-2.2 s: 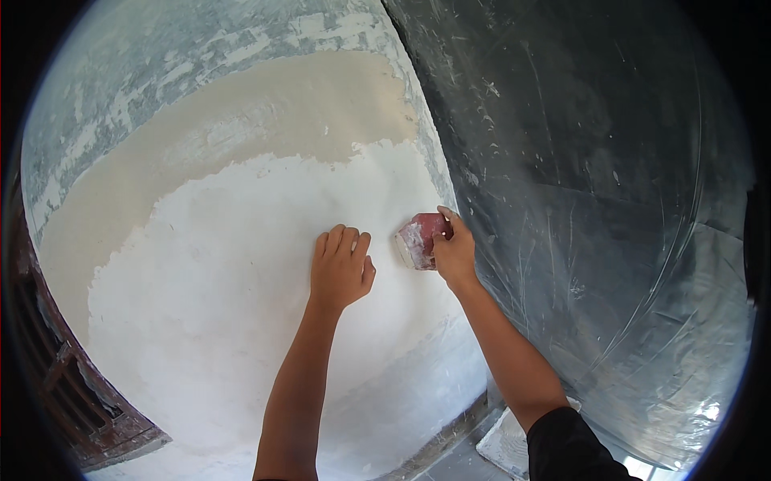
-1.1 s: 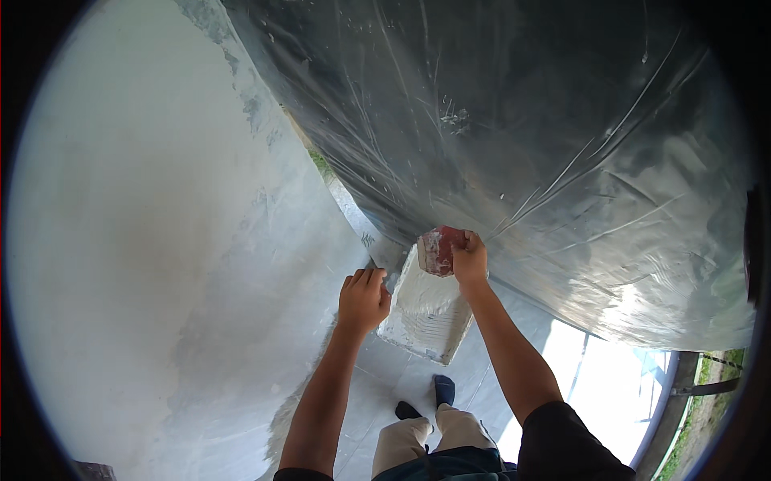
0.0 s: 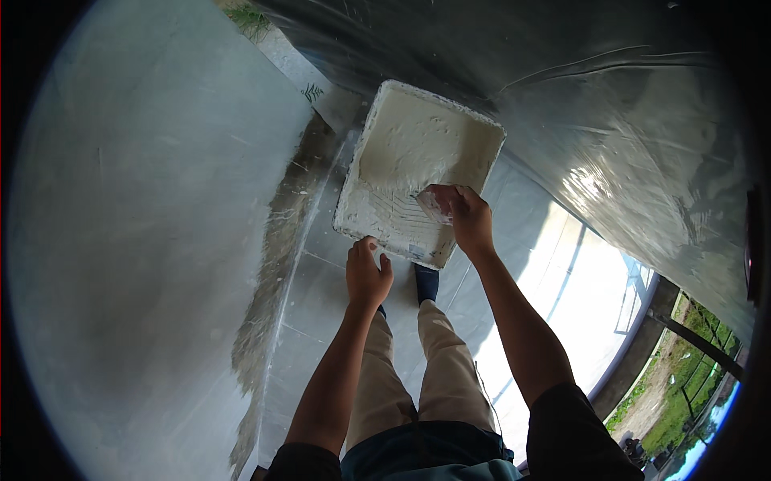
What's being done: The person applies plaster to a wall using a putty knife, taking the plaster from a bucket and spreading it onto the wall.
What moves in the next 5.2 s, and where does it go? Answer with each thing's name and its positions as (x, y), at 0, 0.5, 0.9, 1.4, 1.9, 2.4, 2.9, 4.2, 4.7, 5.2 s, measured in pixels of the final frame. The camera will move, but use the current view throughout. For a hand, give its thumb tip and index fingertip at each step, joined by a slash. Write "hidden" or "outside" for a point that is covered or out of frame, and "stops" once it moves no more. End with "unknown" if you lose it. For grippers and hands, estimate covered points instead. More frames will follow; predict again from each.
red putty scraper: (437, 202) (395, 175) (390, 175) (391, 171) (385, 169) (374, 167) (378, 169) (402, 207) (326, 84) hidden
left hand: (382, 259)/(372, 239) (361, 240)/(363, 243) stops
right hand: (454, 200)/(451, 191) (407, 177)/(393, 169) (404, 175)/(389, 167) (399, 163)/(389, 153) (392, 165)/(384, 153) (383, 160)/(373, 151) (387, 163)/(376, 153) (412, 196)/(405, 186) (369, 72)/(350, 50) unknown

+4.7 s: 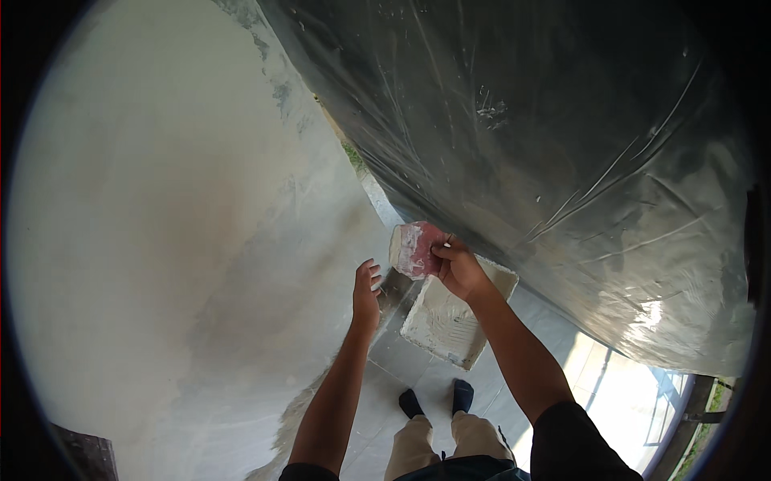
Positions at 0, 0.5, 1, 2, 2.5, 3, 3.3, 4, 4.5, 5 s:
red putty scraper: (416, 250) (336, 184) (237, 72) (122, 41) hidden (119, 8) outside (104, 17) outside (119, 24)
left hand: (363, 268)/(371, 261) (265, 210)/(276, 190) (147, 139)/(141, 109) (79, 102)/(66, 78) (83, 105)/(71, 81) unknown
right hand: (433, 248)/(427, 236) (360, 191)/(352, 166) (251, 74)/(244, 53) (118, 90)/(107, 59) unknown

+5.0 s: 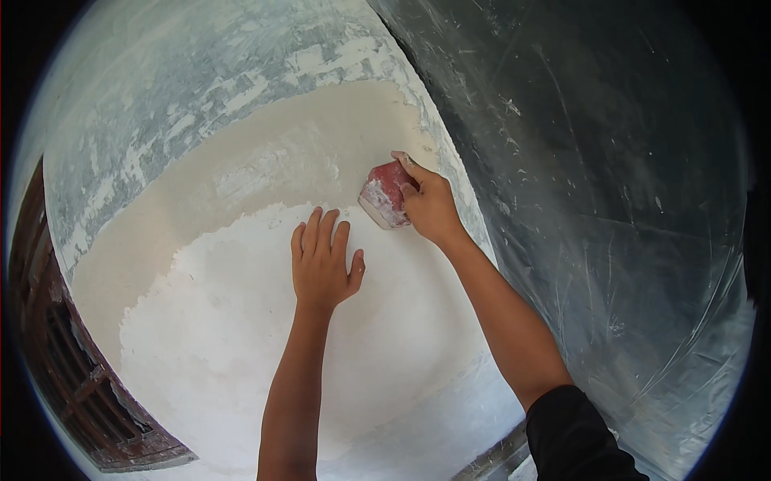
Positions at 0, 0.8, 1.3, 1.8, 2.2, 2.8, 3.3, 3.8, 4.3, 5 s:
red putty scraper: (385, 195) (429, 188) (405, 195) (381, 187) (374, 195) (382, 197) (419, 175) (424, 182) (369, 195) (408, 192)
right hand: (412, 186)/(402, 156) (444, 191)/(441, 157) (432, 194)/(427, 158) (404, 180)/(398, 148) (403, 187)/(394, 156) (410, 192)/(397, 160) (443, 176)/(444, 142) (448, 177)/(443, 146) (395, 193)/(383, 159) (436, 188)/(433, 155)

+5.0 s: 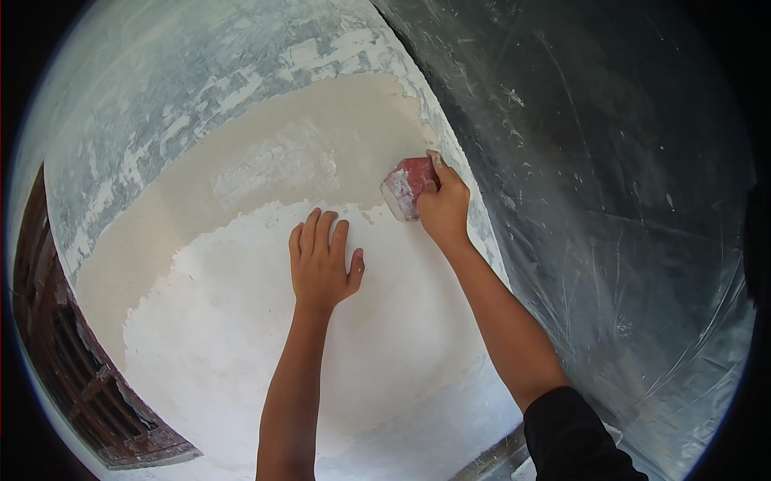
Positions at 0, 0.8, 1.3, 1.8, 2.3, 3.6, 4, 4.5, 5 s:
red putty scraper: (407, 188) (449, 172) (487, 222) (551, 303) (597, 372) (566, 477) (557, 453) stops
left hand: (355, 251)/(343, 223) (356, 253)/(348, 226) (401, 292)/(403, 270) (493, 362)/(502, 343) (553, 413)/(558, 394) outside outside outside outside
right hand: (436, 184)/(432, 150) (471, 177)/(475, 141) (510, 220)/(506, 186) (571, 298)/(573, 271) (612, 368)/(615, 347) (576, 479)/(579, 473) (564, 455)/(561, 447) stops

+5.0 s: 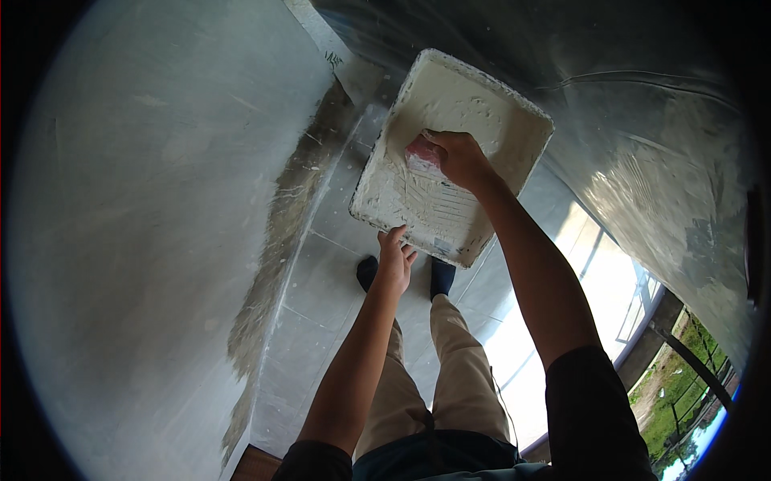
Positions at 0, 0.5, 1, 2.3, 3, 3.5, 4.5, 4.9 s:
red putty scraper: (424, 155) (434, 169) (432, 170) hidden hidden hidden hidden hidden
left hand: (401, 225)/(397, 223) (398, 226)/(394, 223) (351, 220)/(340, 219) unknown
right hand: (438, 148)/(422, 132) (447, 163)/(440, 145) (448, 167)/(439, 152) unknown

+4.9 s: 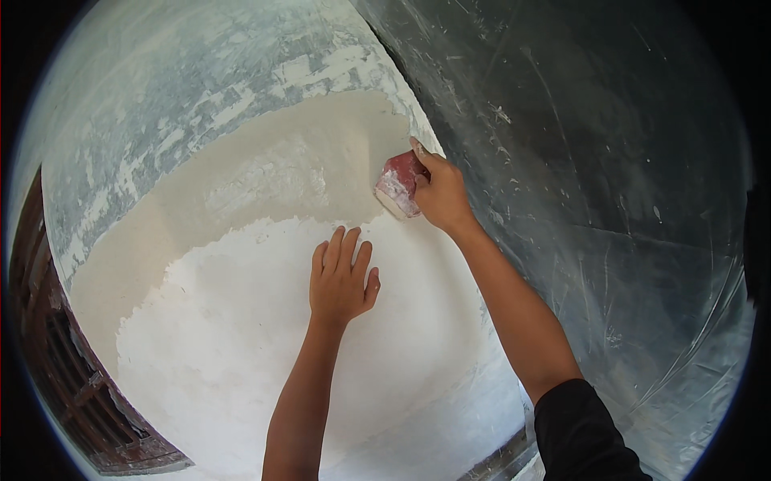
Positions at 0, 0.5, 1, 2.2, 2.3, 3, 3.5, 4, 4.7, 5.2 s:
red putty scraper: (400, 185) (424, 184) (439, 180) (429, 194) (425, 195) (444, 178) (406, 188) (407, 181) (418, 200) (419, 204)
right hand: (431, 174)/(423, 134) (446, 184)/(453, 146) (446, 186)/(450, 146) (457, 194)/(456, 154) (449, 194)/(445, 157) (451, 187)/(451, 147) (435, 187)/(432, 147) (433, 189)/(443, 149) (444, 200)/(445, 162) (453, 204)/(458, 166)

